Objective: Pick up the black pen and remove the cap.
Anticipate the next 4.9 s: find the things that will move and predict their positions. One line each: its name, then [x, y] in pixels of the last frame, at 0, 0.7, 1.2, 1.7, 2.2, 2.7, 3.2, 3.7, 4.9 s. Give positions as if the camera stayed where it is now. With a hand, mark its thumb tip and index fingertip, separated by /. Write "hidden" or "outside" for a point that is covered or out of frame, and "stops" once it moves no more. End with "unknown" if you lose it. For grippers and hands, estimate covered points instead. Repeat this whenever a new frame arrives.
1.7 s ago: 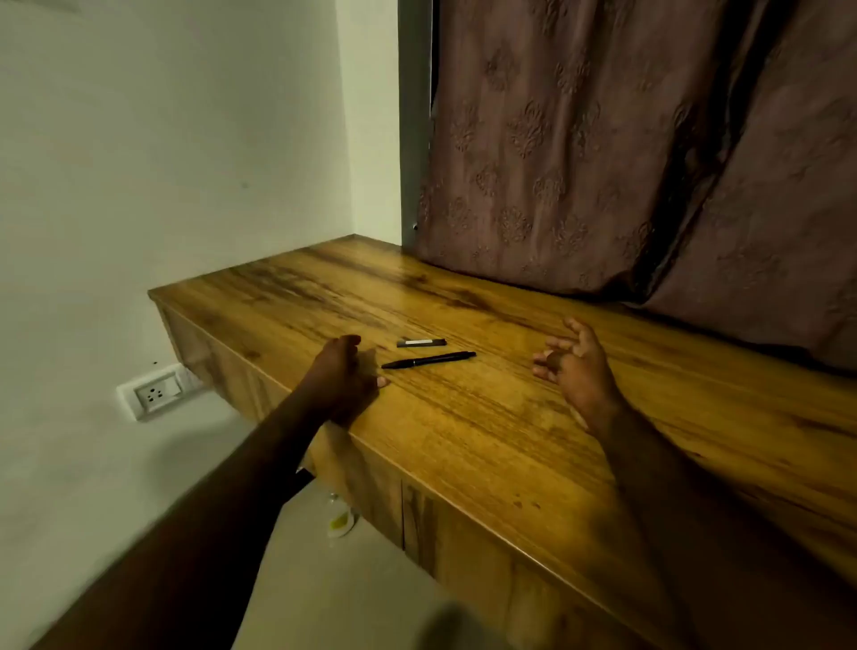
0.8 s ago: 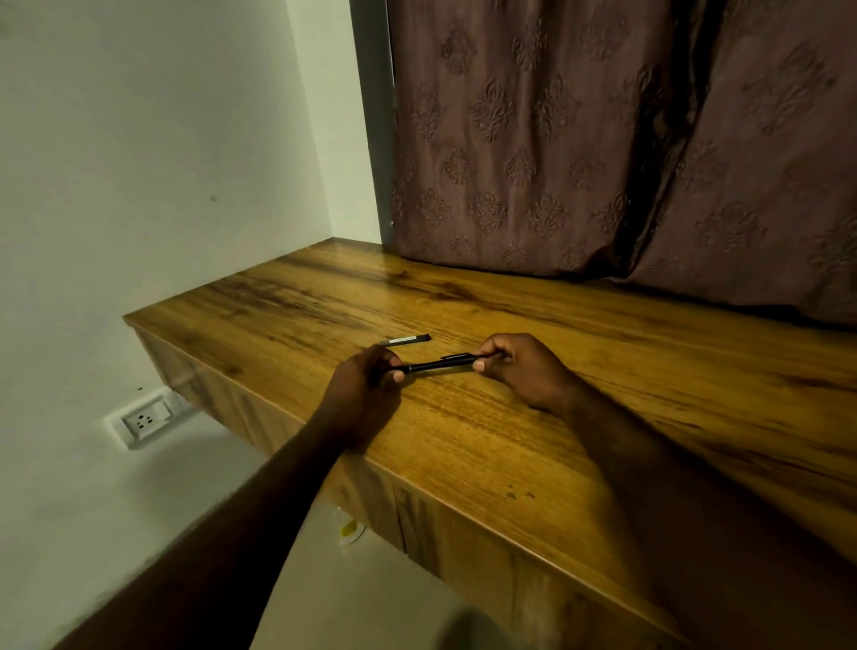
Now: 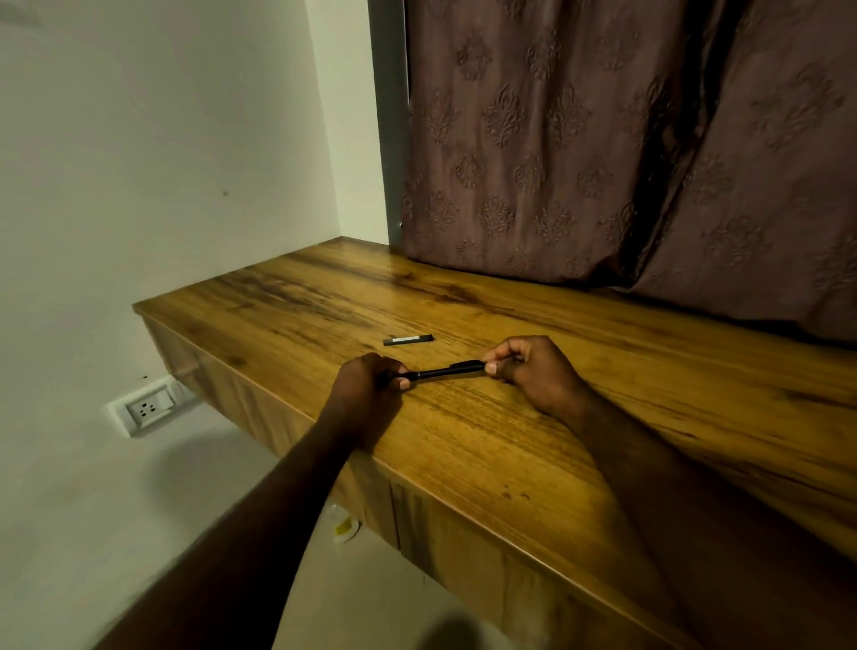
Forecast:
left hand: [407, 380]/[407, 377] [397, 376]/[402, 374] [399, 372]/[409, 374] [404, 375]/[413, 380] [405, 369]/[408, 379] [409, 371]/[412, 379] [407, 374]/[411, 382] [398, 364]/[406, 380] [411, 391]/[411, 385]
right hand: [485, 367]/[483, 364] [484, 369]/[483, 364] [484, 352]/[488, 366] [491, 358]/[490, 360] [535, 359]/[519, 357] [530, 359]/[514, 355] [534, 345]/[521, 337] [493, 359]/[489, 355] [534, 374]/[533, 377]

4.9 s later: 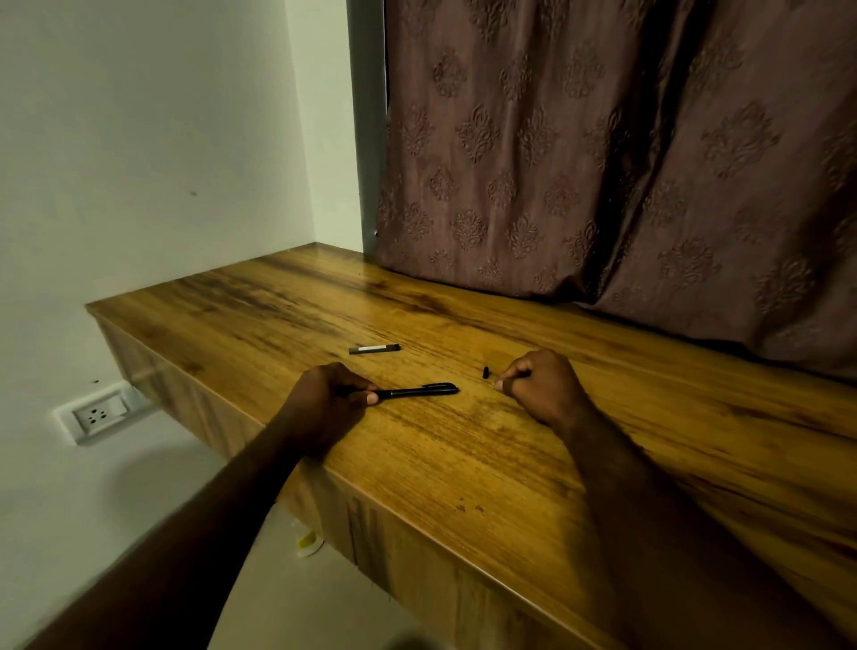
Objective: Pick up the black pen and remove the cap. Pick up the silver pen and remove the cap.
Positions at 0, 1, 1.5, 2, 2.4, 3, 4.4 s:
black pen: [408, 393] [409, 393] [404, 394] [401, 391] [407, 391] [368, 397] [368, 397]
short silver pen: [375, 348] [375, 348] [375, 348] [376, 348] [352, 325] [442, 392] [432, 393]
square dark cap of the silver pen: [394, 347] [394, 347] [394, 347] [392, 347] [364, 314] [462, 386] hidden
left hand: [373, 400]/[373, 394] [370, 402]/[368, 391] [352, 375]/[357, 379] [368, 352]/[367, 352] [339, 340]/[342, 343] [438, 391]/[424, 399] [441, 400]/[426, 401]
right hand: [496, 386]/[495, 388] [475, 364]/[468, 358] [437, 394]/[432, 373] [434, 381]/[432, 364] [436, 387]/[429, 381] [467, 362]/[458, 390] [475, 388]/[473, 389]

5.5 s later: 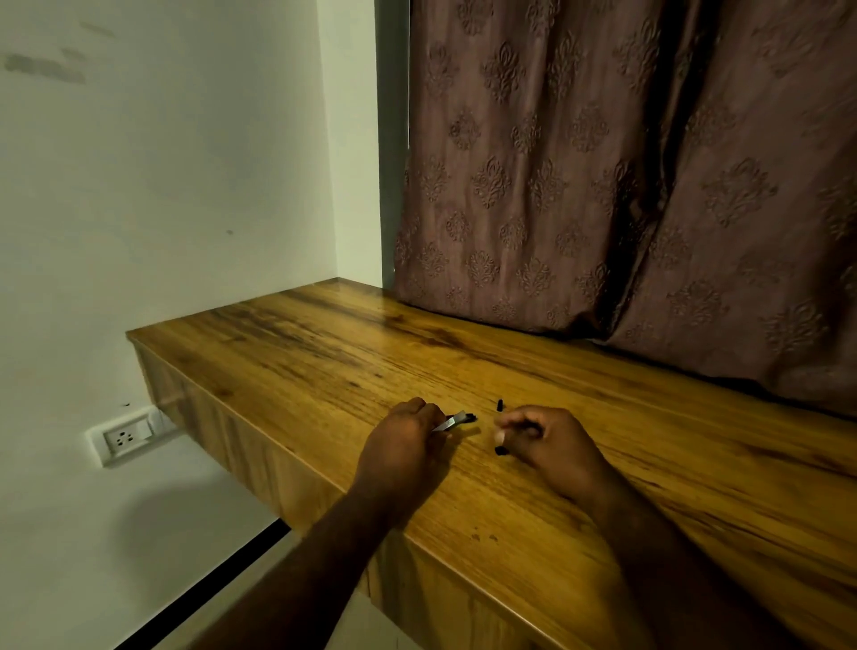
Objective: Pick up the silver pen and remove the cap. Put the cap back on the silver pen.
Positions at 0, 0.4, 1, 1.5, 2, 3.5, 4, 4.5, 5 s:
short silver pen: [449, 423] [463, 430] [488, 408] [499, 398] [486, 411] [485, 408] [482, 409] [477, 406] [471, 400]
left hand: [462, 425]/[446, 427] [468, 436]/[464, 420] [473, 427]/[474, 415] [473, 428]/[485, 403] [484, 420]/[477, 416] [481, 417]/[474, 413] [477, 416]/[473, 410] [471, 416]/[471, 404] [468, 405]/[468, 395]
right hand: [499, 432]/[494, 424] [498, 414]/[492, 414] [507, 413]/[499, 410] [516, 407]/[509, 401] [514, 398]/[499, 410] [516, 404]/[501, 406] [507, 410]/[500, 414] [529, 401]/[525, 406] [547, 398]/[541, 402]

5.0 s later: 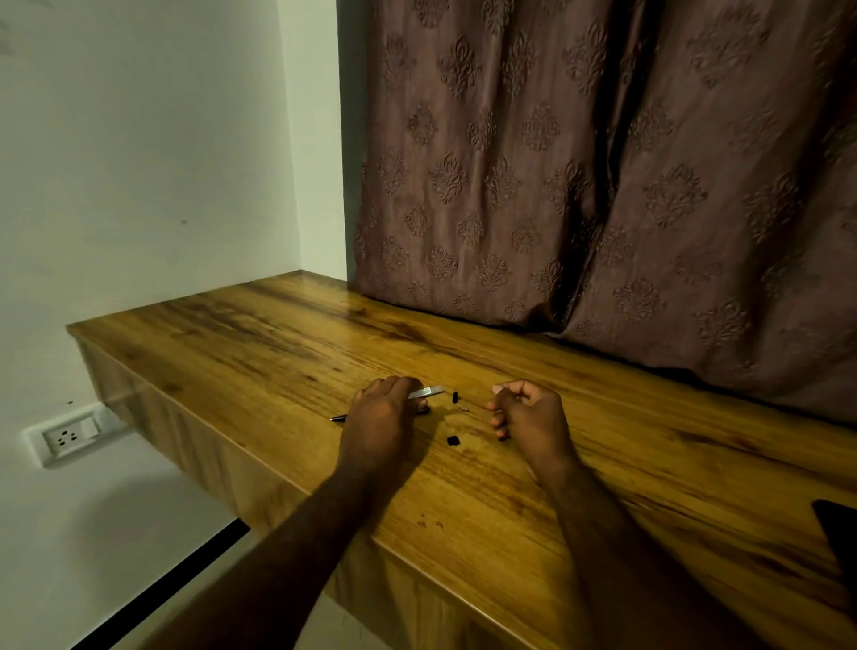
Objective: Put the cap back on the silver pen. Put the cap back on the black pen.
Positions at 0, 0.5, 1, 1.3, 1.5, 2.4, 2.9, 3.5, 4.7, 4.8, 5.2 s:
short silver pen: [423, 393] [411, 385] [409, 384] [408, 386] [407, 385] [418, 408] [424, 408] [420, 410] [315, 387] [331, 387] [353, 374]
square dark cap of the silver pen: [453, 441] [453, 441] [453, 441] [453, 441] [453, 441] [448, 416] [445, 402] [441, 406] [327, 383] [342, 385] [365, 371]
left hand: [420, 398]/[420, 388] [417, 390]/[413, 388] [416, 389]/[409, 386] [416, 388]/[410, 387] [416, 389]/[409, 387] [417, 409]/[418, 407] [426, 410]/[422, 411] [426, 411]/[420, 408] [315, 398]/[309, 393] [331, 397]/[328, 393] [356, 376]/[352, 373]
right hand: [497, 389]/[492, 393] [496, 407]/[494, 421] [468, 405]/[477, 417] [470, 406]/[476, 419] [464, 403]/[474, 419] [443, 428]/[450, 424] [451, 400]/[443, 392] [448, 406]/[442, 401] [432, 414]/[425, 416] [430, 414]/[423, 416] [423, 415]/[415, 418]

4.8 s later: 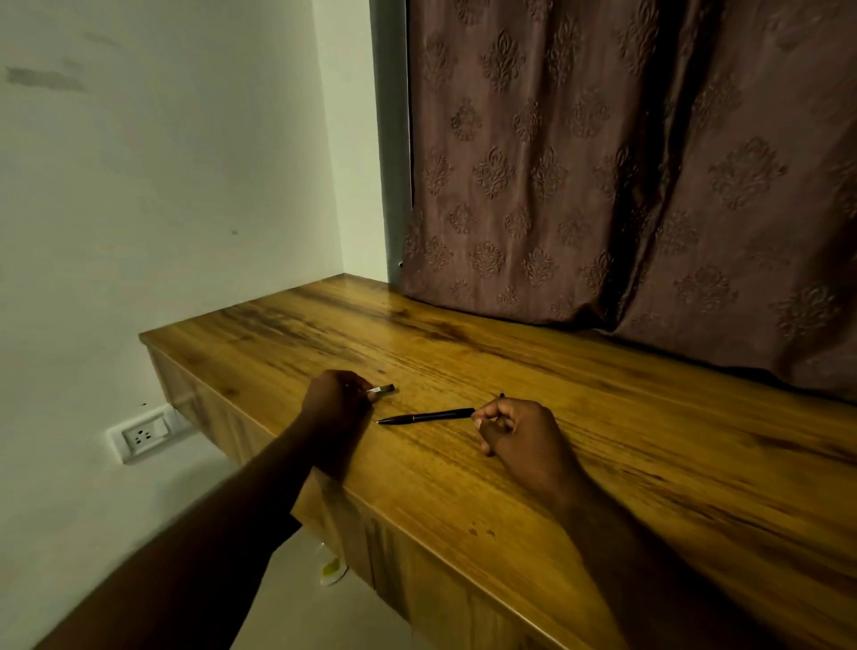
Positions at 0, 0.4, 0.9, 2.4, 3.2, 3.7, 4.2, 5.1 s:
black pen: [428, 417] [428, 417] [428, 417] [448, 409] [448, 396] [452, 399] [448, 390] [453, 398]
short silver pen: [378, 390] [399, 377] [391, 379] stops
square dark cap of the silver pen: [388, 387] [410, 374] stops
left hand: [378, 400]/[374, 396] [401, 378]/[398, 376] [359, 369]/[369, 383] [444, 411]/[438, 413] [453, 404]/[446, 400] [460, 407]/[453, 411] [457, 400]/[453, 394] [458, 409]/[460, 391]
right hand: [478, 417]/[471, 419] [471, 418]/[463, 422] [533, 380]/[531, 408] [532, 390]/[534, 402] [475, 411]/[475, 411] [462, 416]/[465, 414] [505, 391]/[502, 388] [483, 395]/[480, 390]

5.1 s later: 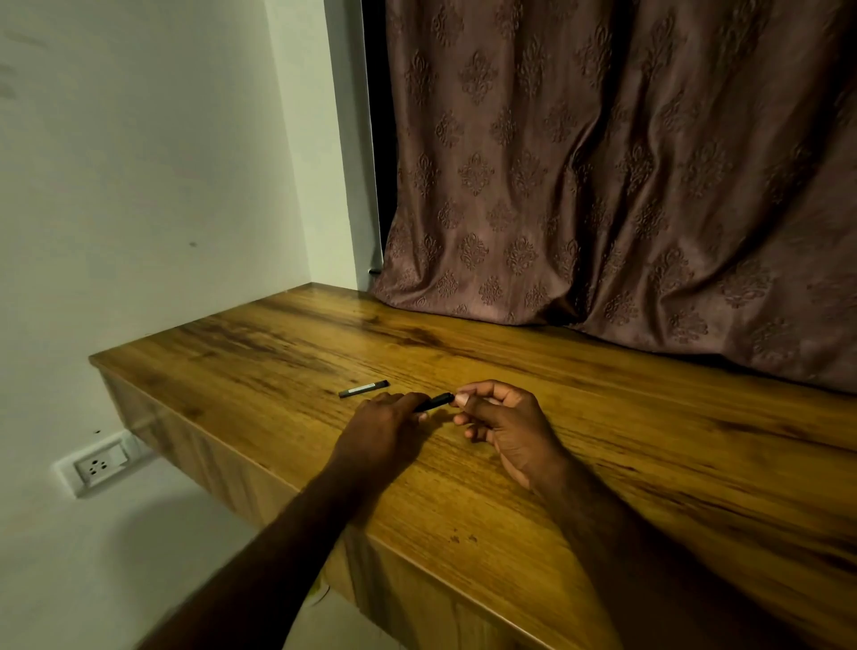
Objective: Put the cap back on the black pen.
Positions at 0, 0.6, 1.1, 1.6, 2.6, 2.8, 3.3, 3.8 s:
left hand: [433, 416]/[435, 396] [435, 417]/[438, 395] [432, 409]/[434, 394] [435, 410]/[434, 397] [433, 414]/[429, 418] [432, 409]/[430, 415] [432, 410]/[426, 404] [434, 417]/[439, 401]
right hand: [458, 399]/[455, 395] [458, 407]/[452, 396] [487, 394]/[486, 362] [460, 412]/[466, 355] [489, 406]/[485, 404] [497, 401]/[489, 405] [465, 400]/[457, 390] [462, 402]/[455, 396]

